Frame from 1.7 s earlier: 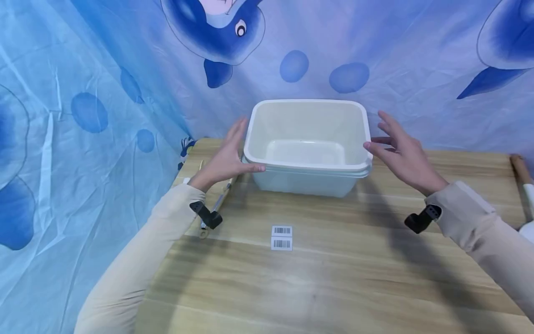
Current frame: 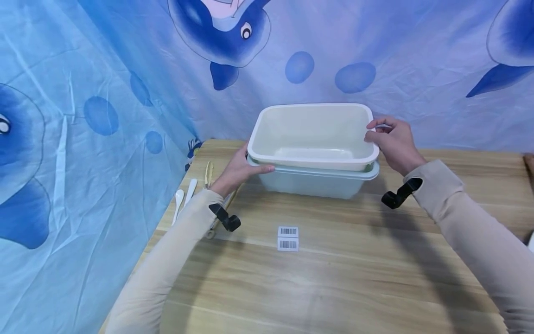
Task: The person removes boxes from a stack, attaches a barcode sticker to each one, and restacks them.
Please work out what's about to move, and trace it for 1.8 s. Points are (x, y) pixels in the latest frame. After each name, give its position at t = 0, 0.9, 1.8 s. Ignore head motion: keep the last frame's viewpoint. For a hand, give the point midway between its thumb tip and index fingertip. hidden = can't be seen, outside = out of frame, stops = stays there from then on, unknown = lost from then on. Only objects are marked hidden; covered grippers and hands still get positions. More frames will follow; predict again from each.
white plastic box: (314, 138) (315, 128) (330, 107)
right hand: (364, 133) (373, 115) (402, 82)

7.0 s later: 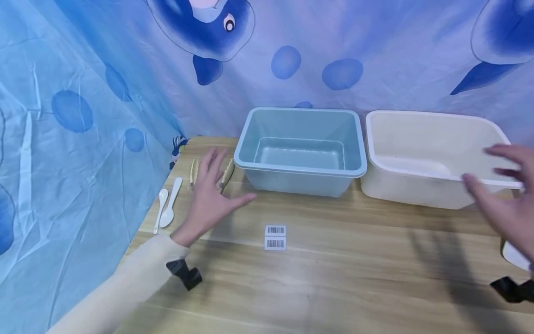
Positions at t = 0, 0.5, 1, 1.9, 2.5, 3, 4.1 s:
barcode sticker: (275, 230) (275, 230) (275, 230) (286, 221) (306, 216) (306, 223) (315, 222)
barcode sticker: (275, 243) (275, 243) (275, 243) (286, 235) (303, 233) (308, 237) (300, 243)
pale blue sticker backing paper: (275, 237) (275, 237) (275, 237) (286, 229) (305, 225) (308, 232) (302, 233)
left hand: (236, 173) (263, 236) (267, 235) (273, 229) (291, 228) (300, 231) (289, 237)
right hand: (477, 155) (327, 236) (285, 238) (289, 235) (306, 229) (303, 230) (308, 225)

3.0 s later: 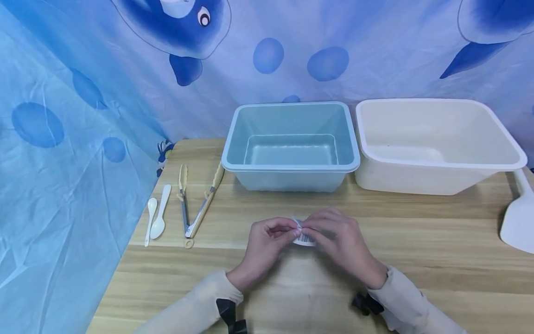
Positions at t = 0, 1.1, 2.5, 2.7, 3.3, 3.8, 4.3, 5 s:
barcode sticker: (301, 225) (310, 222) (299, 215) (299, 214) (294, 210) (285, 193) (285, 185) (287, 184)
barcode sticker: (305, 239) (297, 245) (288, 244) stops
pale blue sticker backing paper: (304, 234) (298, 234) (287, 237) stops
left hand: (296, 233) (285, 239) (296, 214) (296, 215) (281, 209) (274, 194) (274, 186) (274, 181)
right hand: (298, 232) (303, 225) (300, 220) (297, 224) (300, 213) (290, 196) (290, 191) (290, 190)

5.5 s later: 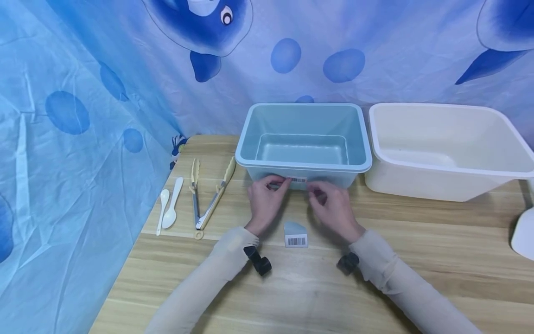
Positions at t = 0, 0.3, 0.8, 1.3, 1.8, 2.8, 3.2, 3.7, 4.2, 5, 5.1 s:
barcode sticker: (296, 240) (296, 240) (296, 240) (296, 240) (297, 241) (303, 232) (311, 230) (314, 235) (322, 233) stops
pale blue sticker backing paper: (295, 232) (295, 232) (295, 232) (295, 232) (296, 232) (304, 227) (313, 231) (314, 229) (311, 227) (298, 232) (298, 233)
left hand: (285, 180) (292, 182) (291, 183) (291, 194) (284, 238) (295, 233) (307, 230) (306, 234) (304, 233) (288, 232) (289, 232)
right hand: (304, 191) (295, 190) (296, 191) (302, 201) (302, 239) (303, 231) (306, 231) (310, 232) (312, 235) (323, 234) (323, 234)

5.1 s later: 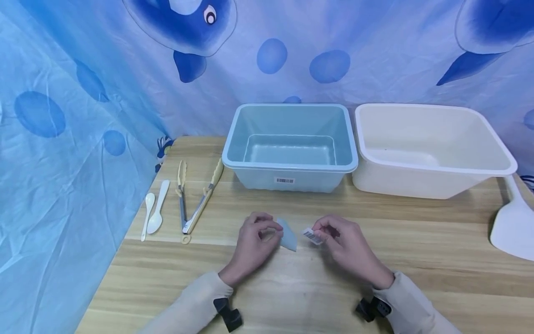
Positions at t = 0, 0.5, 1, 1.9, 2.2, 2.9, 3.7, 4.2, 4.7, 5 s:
barcode sticker: (313, 236) (316, 236) (318, 239) (338, 211) (364, 205) (419, 191) (416, 183) stops
left hand: (277, 233) (305, 233) (309, 237) (324, 210) (350, 205) (402, 198) (402, 191) (400, 192) (412, 193) (414, 193)
right hand: (311, 235) (314, 235) (316, 238) (347, 213) (374, 210) (428, 195) (423, 187) (427, 187) (416, 185) (415, 184)

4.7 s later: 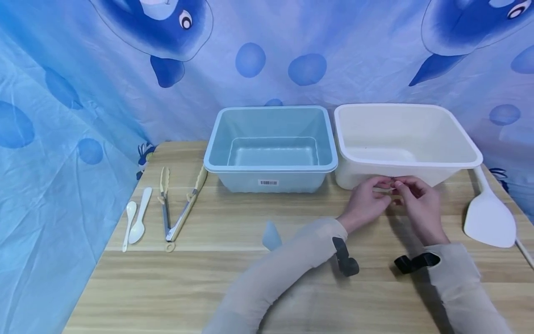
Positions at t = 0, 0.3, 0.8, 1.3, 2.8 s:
left hand: (390, 190) (392, 189) (383, 194) (337, 174) (218, 145)
right hand: (393, 181) (393, 181) (388, 185) (394, 166) (455, 139)

